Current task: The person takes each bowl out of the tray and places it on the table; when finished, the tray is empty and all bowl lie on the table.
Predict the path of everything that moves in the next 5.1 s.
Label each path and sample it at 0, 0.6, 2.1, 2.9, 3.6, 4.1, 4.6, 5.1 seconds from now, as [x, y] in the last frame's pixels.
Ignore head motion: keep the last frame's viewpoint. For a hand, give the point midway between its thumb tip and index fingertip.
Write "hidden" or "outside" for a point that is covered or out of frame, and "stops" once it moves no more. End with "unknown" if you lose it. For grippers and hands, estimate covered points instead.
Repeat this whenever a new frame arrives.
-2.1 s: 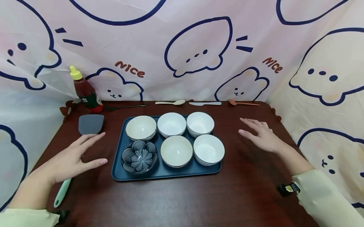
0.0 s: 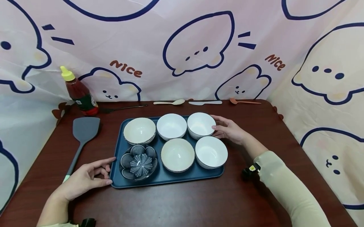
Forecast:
white bowl with dark rim: [201, 125] [202, 125] [220, 110] stops
right hand: [208, 121] [208, 119] [227, 106] [228, 106] [237, 108] [232, 122] [223, 138] [218, 144]

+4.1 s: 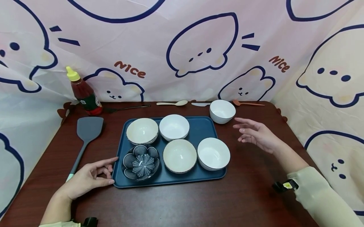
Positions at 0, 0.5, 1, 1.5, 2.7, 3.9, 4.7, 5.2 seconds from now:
white bowl with dark rim: [213, 154] [213, 154] [214, 154] [213, 154] [224, 145] [251, 123] [248, 117] [248, 116]
right hand: [234, 124] [225, 140] [221, 146] [219, 147] [229, 138] [257, 119] [255, 114] [256, 113]

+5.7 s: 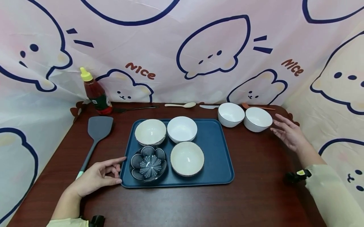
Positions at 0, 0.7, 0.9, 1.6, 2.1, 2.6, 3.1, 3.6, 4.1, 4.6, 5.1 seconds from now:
cream bowl with brown rim: [187, 159] [187, 159] [187, 159] [187, 159] [187, 159] [187, 159] [187, 159] [188, 160] [202, 154] [221, 146] [238, 140]
right hand: [273, 117] [266, 128] [259, 130] [227, 135] [211, 140] [199, 148] [193, 149] [194, 151] [208, 146] [228, 139] [244, 134]

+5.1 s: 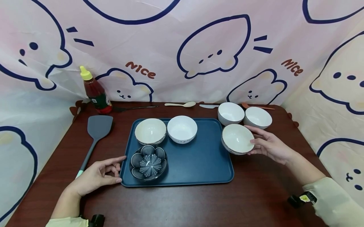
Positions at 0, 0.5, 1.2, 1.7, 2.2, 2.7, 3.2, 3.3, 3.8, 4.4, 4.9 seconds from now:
right hand: [244, 133] [248, 132] [248, 132] [247, 132] [252, 132] [257, 130] [242, 131] [237, 131] [210, 132] [193, 128] [190, 126]

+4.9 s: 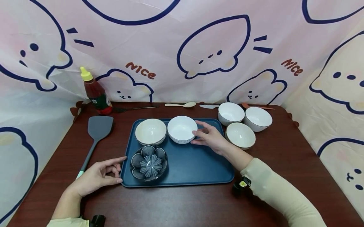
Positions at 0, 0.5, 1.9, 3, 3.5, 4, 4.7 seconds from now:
white bowl with small printed pattern: [183, 130] [183, 131] [236, 137] [277, 137] [277, 138] [274, 140] [271, 142]
right hand: [190, 126] [190, 127] [245, 130] [285, 131] [286, 133] [283, 136] [279, 138]

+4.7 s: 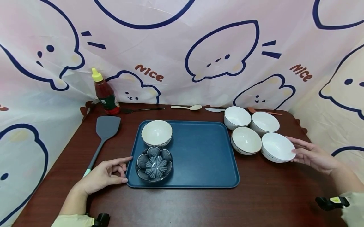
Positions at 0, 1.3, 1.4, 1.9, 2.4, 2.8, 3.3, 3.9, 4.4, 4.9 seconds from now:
cream bowl with scalloped rim: [157, 134] [157, 134] [157, 134] [157, 134] [157, 134] [157, 134] [157, 134] [157, 134] [162, 132] [174, 131]
right hand: [286, 144] [272, 134] [268, 135] [239, 135] [208, 135] [187, 135] [171, 131] [163, 127] [169, 125] [181, 124]

